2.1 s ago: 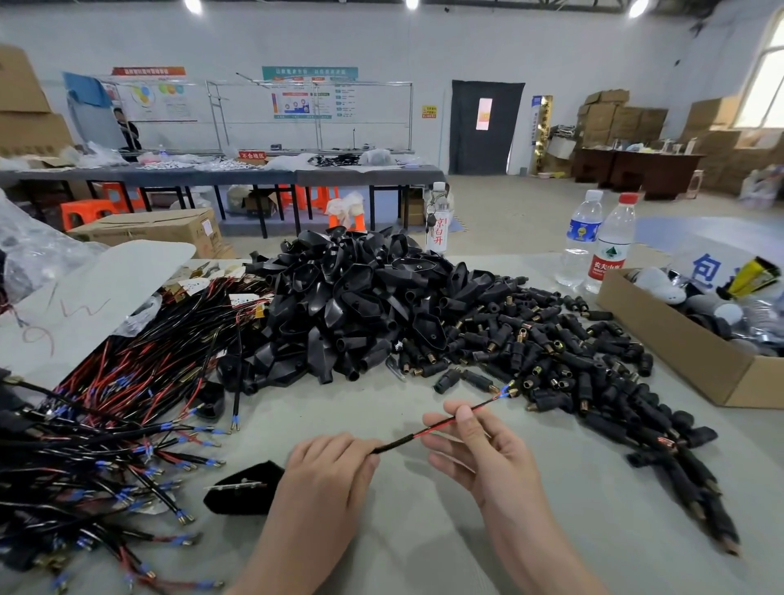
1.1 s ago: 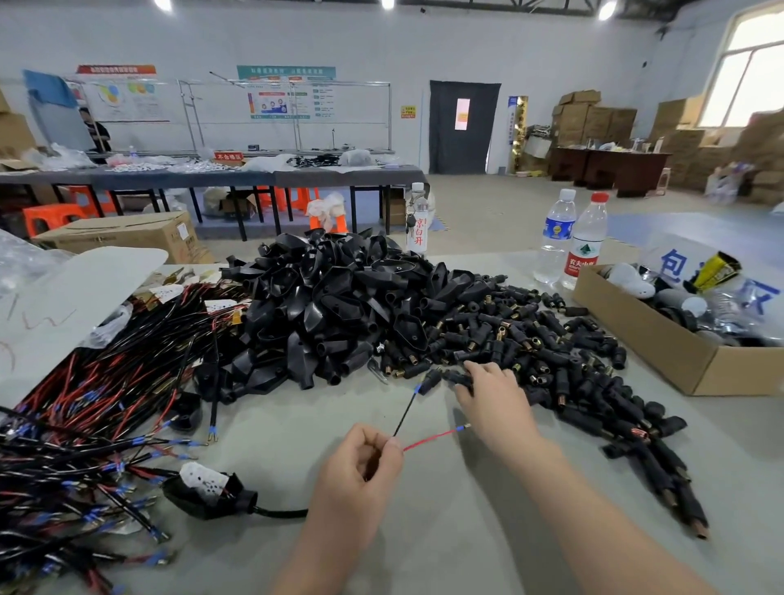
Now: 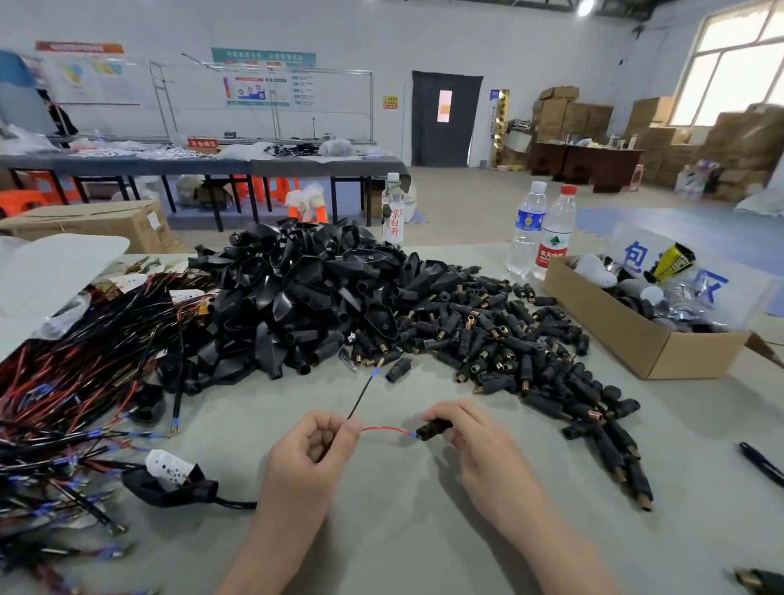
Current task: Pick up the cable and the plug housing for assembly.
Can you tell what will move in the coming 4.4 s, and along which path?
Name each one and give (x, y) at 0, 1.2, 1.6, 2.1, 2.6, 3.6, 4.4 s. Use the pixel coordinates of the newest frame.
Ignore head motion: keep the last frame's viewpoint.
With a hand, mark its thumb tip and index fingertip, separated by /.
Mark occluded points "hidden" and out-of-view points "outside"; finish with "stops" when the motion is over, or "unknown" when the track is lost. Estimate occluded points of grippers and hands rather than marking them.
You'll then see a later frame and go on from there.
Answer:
black cable with red wire and white LED board: (255, 505) (268, 509) (259, 511) (320, 492) (329, 487) (331, 478) (249, 517)
black connector sleeve with brass tip: (434, 428) (427, 437) (389, 443) (401, 441) (403, 440) (400, 440) (386, 446)
left hand: (355, 425)/(353, 438) (375, 443)/(371, 451) (358, 426)/(358, 443) (331, 409)/(353, 442) (330, 430)/(328, 456) (336, 424)/(329, 454) (360, 437)/(349, 455)
right hand: (465, 446)/(421, 423) (441, 440)/(414, 430) (413, 445)/(402, 424) (428, 437)/(416, 422) (430, 438)/(424, 434) (426, 437)/(420, 435) (409, 442)/(408, 442)

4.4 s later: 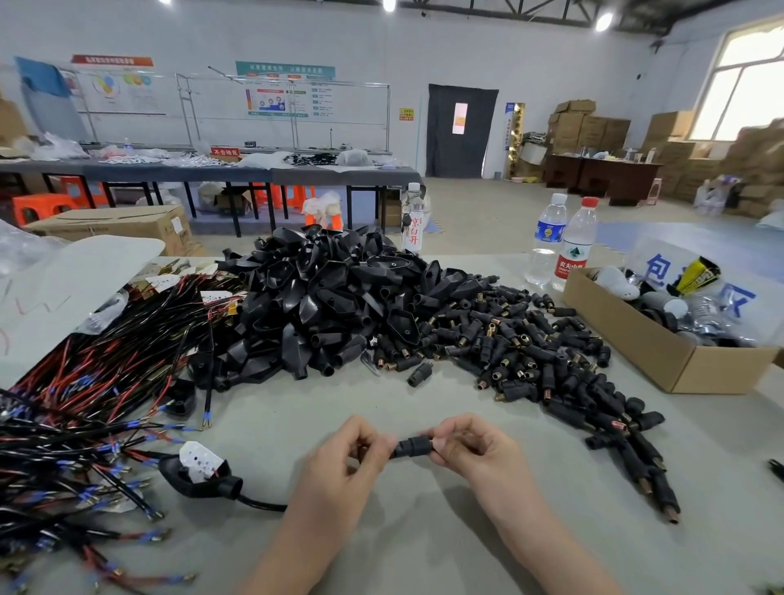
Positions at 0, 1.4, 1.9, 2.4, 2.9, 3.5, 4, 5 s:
black cable with red wire and white LED board: (284, 508) (287, 498) (364, 458) (367, 462) (371, 457) (391, 451) (393, 440) (400, 438)
black plastic plug housing: (198, 480) (198, 480) (198, 479) (201, 477) (206, 476) (237, 471) (251, 465) (274, 462)
black connector sleeve with brass tip: (413, 447) (416, 434) (408, 438) (404, 442) (414, 432) (428, 434) (435, 425) (436, 425)
left hand: (390, 435)/(377, 453) (390, 435)/(390, 435) (400, 451)/(397, 443) (393, 456)/(387, 445) (395, 456)/(391, 439) (396, 456)/(396, 455) (379, 447)/(376, 452) (380, 446)/(378, 448)
right hand: (434, 444)/(434, 443) (444, 436)/(447, 419) (440, 432)/(444, 421) (468, 420)/(460, 414) (453, 422)/(438, 416) (452, 426)/(438, 418) (466, 413)/(453, 408) (460, 420)/(453, 403)

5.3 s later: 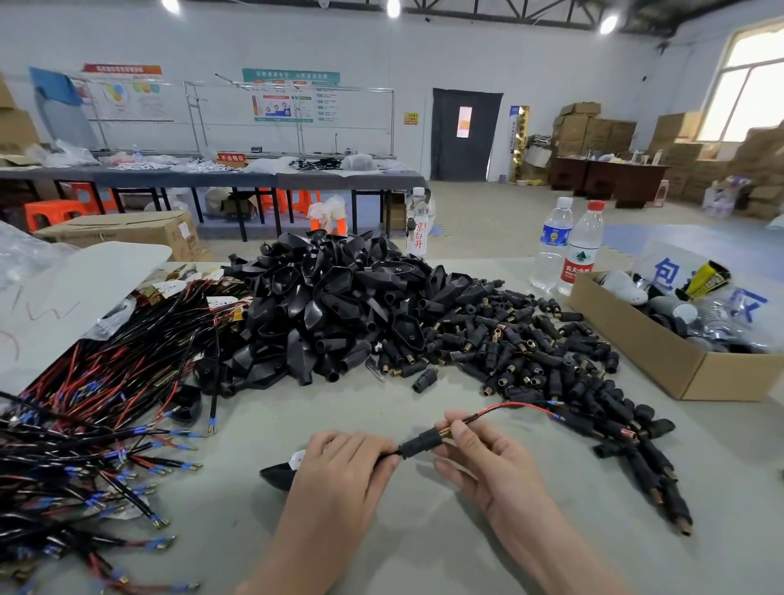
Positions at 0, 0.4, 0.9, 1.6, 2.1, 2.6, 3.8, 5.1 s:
black cable with red wire and white LED board: (466, 421) (464, 422) (458, 426) (467, 422) (478, 422) (484, 426) stops
black plastic plug housing: (290, 475) (292, 474) (329, 470) (340, 468) (345, 472) (359, 474) (364, 472) (369, 482)
black connector sleeve with brass tip: (421, 443) (407, 449) (404, 447) (406, 453) (407, 454) (414, 451) (419, 446) (414, 454)
left hand: (395, 454)/(394, 457) (400, 460)/(396, 455) (395, 458)/(389, 458) (399, 468)/(397, 464) (396, 469)/(398, 461) (386, 478)/(388, 457) (393, 475)/(396, 449) (397, 481)/(403, 453)
right hand: (453, 432)/(440, 419) (456, 427)/(440, 421) (484, 407)/(470, 414) (435, 438)/(424, 434) (448, 431)/(443, 426) (449, 433)/(437, 436) (451, 428)/(439, 432) (455, 423)/(446, 438)

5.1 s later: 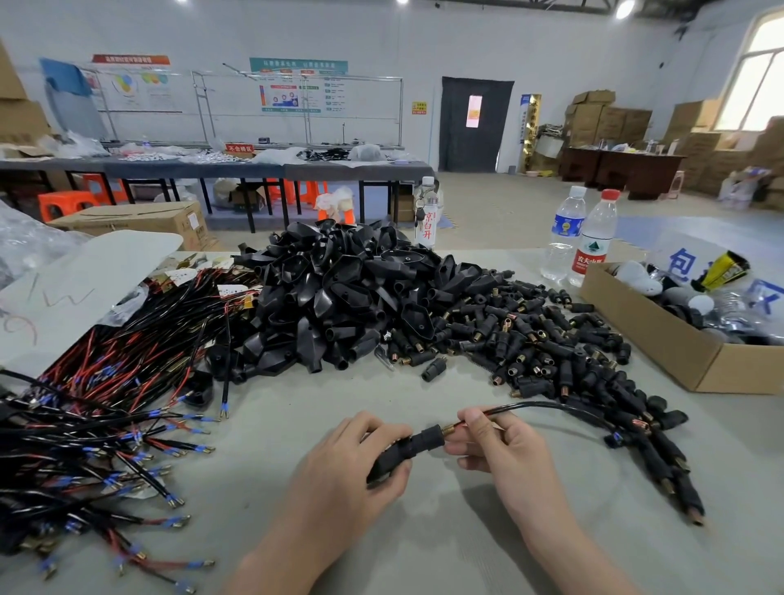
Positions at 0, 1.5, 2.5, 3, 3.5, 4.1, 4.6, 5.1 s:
black cable with red wire and white LED board: (496, 411) (488, 417) (501, 405) (502, 406) (504, 409) (511, 405) (487, 412) (271, 428)
black plastic plug housing: (380, 466) (383, 462) (398, 460) (400, 462) (396, 462) (394, 460) (356, 390) (116, 403)
black connector sleeve with brass tip: (424, 440) (408, 449) (441, 436) (445, 440) (447, 443) (445, 436) (402, 403) (139, 423)
left hand: (407, 466)/(414, 439) (418, 462)/(414, 441) (389, 445)/(394, 445) (385, 457)/(387, 455) (406, 484)/(393, 468) (408, 479)/(406, 439) (368, 409)/(380, 403) (169, 405)/(183, 420)
right hand: (465, 411)/(456, 425) (437, 429)/(429, 435) (477, 409)/(464, 416) (472, 412)/(462, 419) (478, 417)/(468, 418) (488, 407)/(475, 411) (457, 413)/(439, 403) (225, 439)/(211, 428)

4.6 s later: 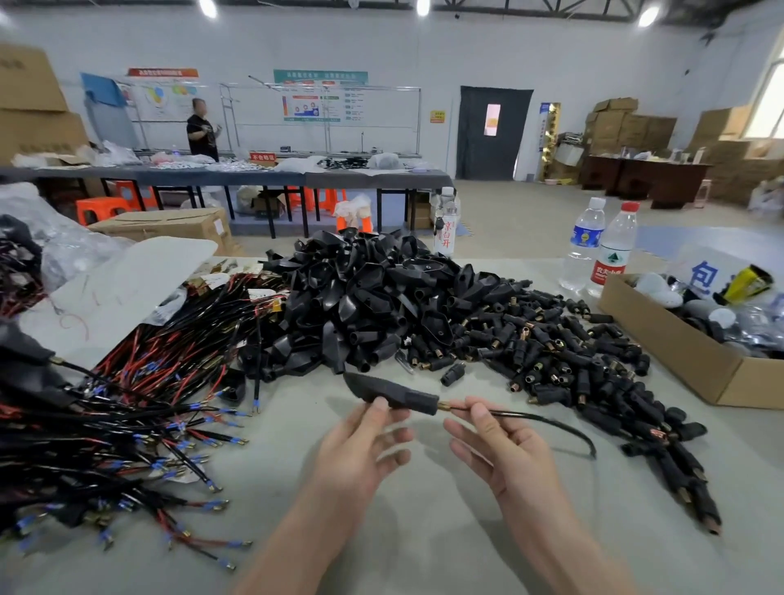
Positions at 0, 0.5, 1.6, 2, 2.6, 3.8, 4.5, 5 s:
black cable with red wire and white LED board: (505, 413) (303, 421) hidden hidden hidden hidden hidden hidden
black plastic plug housing: (377, 390) (161, 394) outside outside outside hidden hidden hidden
black connector sleeve with brass tip: (423, 402) (186, 412) hidden hidden hidden hidden hidden hidden
black cable with red wire and white LED board: hidden hidden hidden (221, 321) (223, 194) (337, 389) (364, 396) (348, 392)
black plastic plug housing: hidden hidden hidden hidden hidden (441, 327) (476, 413) (450, 411)
left hand: (392, 407)/(401, 402) (212, 397)/(224, 410) (231, 398)/(223, 364) (227, 337)/(217, 333) (227, 202)/(242, 195) (347, 392)/(341, 384) (359, 404)/(355, 391) (350, 395)/(346, 385)
right hand: (476, 413)/(458, 404) (264, 428)/(251, 419) (313, 406)/(302, 391) (388, 372)/(377, 362) (413, 376)/(403, 363) (444, 333)/(458, 316) (462, 436)/(453, 409) (447, 440)/(434, 396)

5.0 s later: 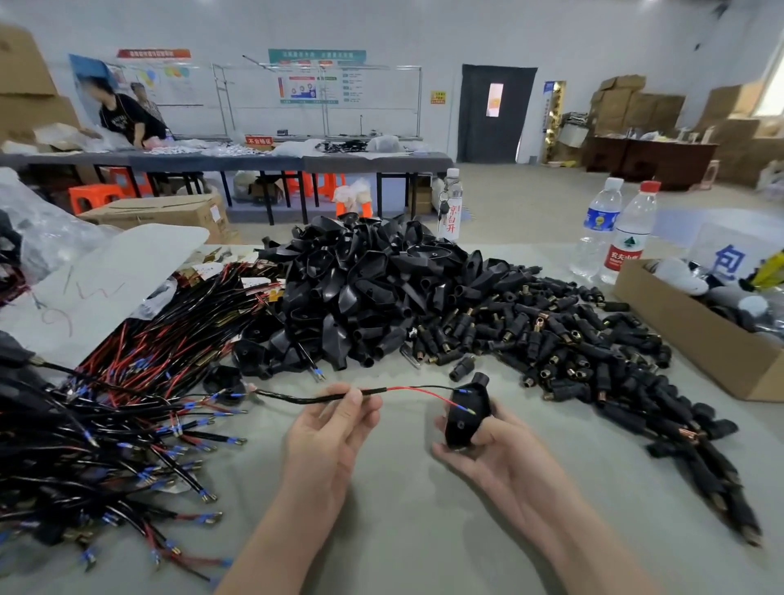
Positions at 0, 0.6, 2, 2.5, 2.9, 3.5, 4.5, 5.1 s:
black cable with red wire and white LED board: (355, 394) (340, 399) (353, 408) (376, 416) (402, 407) (435, 391) (467, 394) (482, 414)
black plastic plug housing: (466, 412) (451, 410) (442, 405) (413, 426) (405, 413) (365, 390) (394, 401) (423, 417)
left hand: (358, 398)/(353, 387) (357, 396)/(354, 386) (375, 401)/(380, 405) (399, 410)/(396, 413) (382, 406)/(385, 391) (355, 391)/(357, 383) (380, 408)/(382, 391) (390, 407)/(398, 408)
right hand: (462, 444)/(448, 396) (451, 426)/(451, 390) (446, 440)/(451, 386) (454, 405)/(416, 397) (448, 407)/(421, 400) (481, 395)/(460, 392) (534, 391)/(518, 383) (456, 409)/(439, 399)

